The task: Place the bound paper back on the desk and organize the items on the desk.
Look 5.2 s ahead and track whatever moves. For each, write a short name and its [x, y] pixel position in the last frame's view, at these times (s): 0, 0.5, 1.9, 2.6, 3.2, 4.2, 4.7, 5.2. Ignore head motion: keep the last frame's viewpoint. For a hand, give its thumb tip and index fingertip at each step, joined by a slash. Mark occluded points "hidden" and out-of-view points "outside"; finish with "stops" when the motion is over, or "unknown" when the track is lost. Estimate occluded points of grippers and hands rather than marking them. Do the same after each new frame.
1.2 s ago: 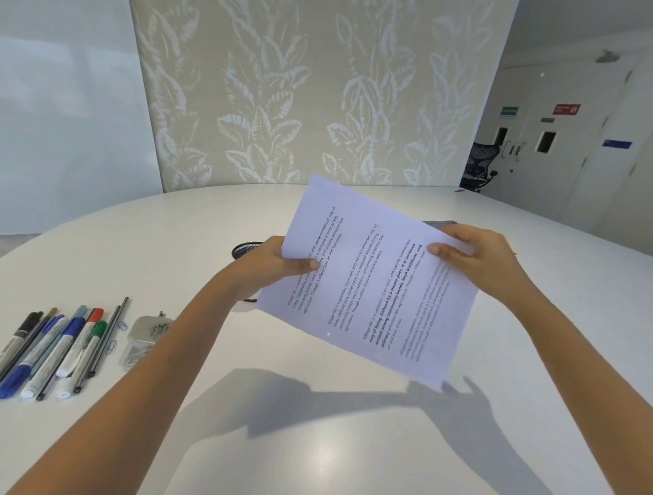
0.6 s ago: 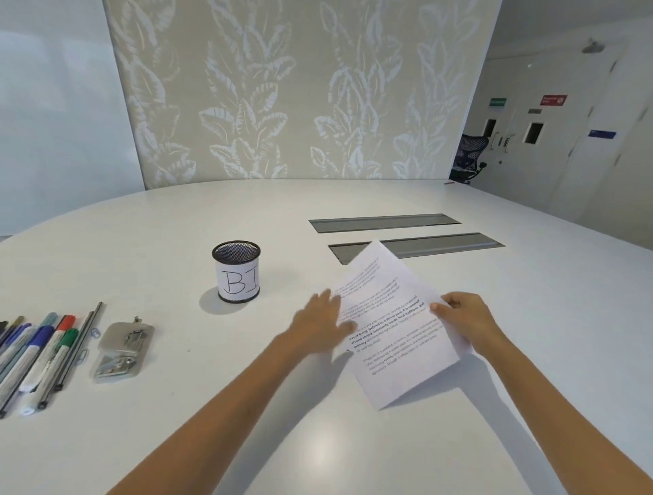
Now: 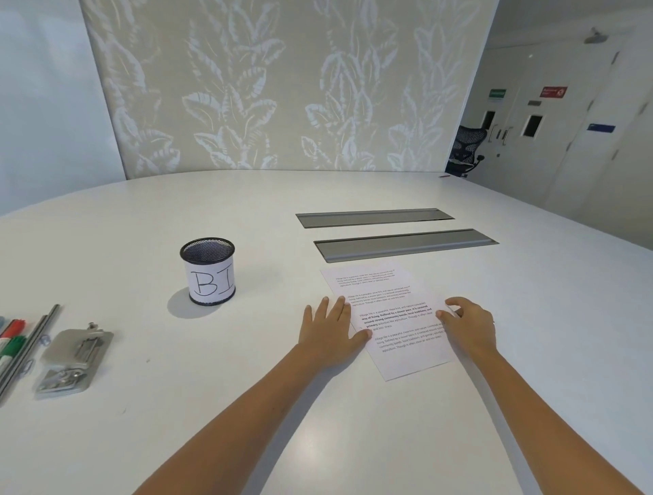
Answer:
left hand: [367, 329]/[345, 301] [369, 322]/[348, 295] [73, 351]/[85, 346] [90, 366]/[89, 345] [90, 364]/[92, 340] [164, 376]/[180, 351] [190, 339]/[189, 312] [190, 338]/[190, 309]
right hand: [440, 312]/[446, 305] [441, 308]/[447, 305] [170, 352]/[153, 351] [158, 365]/[138, 360] [138, 414]/[120, 412] [243, 324]/[240, 319] [215, 237]/[214, 235] [216, 228]/[213, 228]

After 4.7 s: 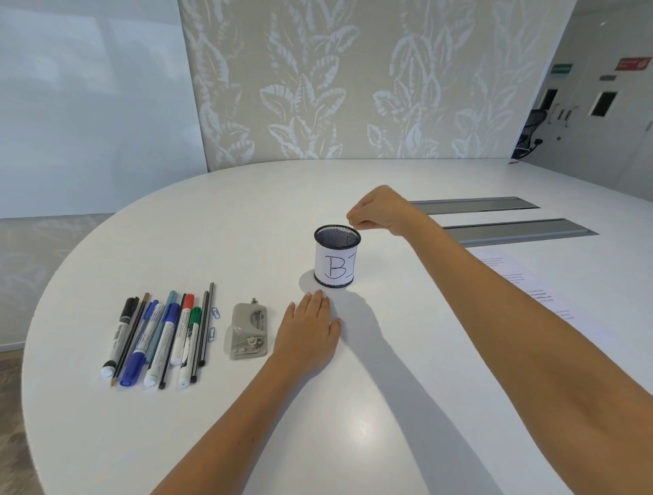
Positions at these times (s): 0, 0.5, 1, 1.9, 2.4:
right hand: [354, 224]/[351, 222] [349, 216]/[345, 216] [367, 312]/[367, 316] [389, 327]/[385, 332] [350, 218]/[340, 220]

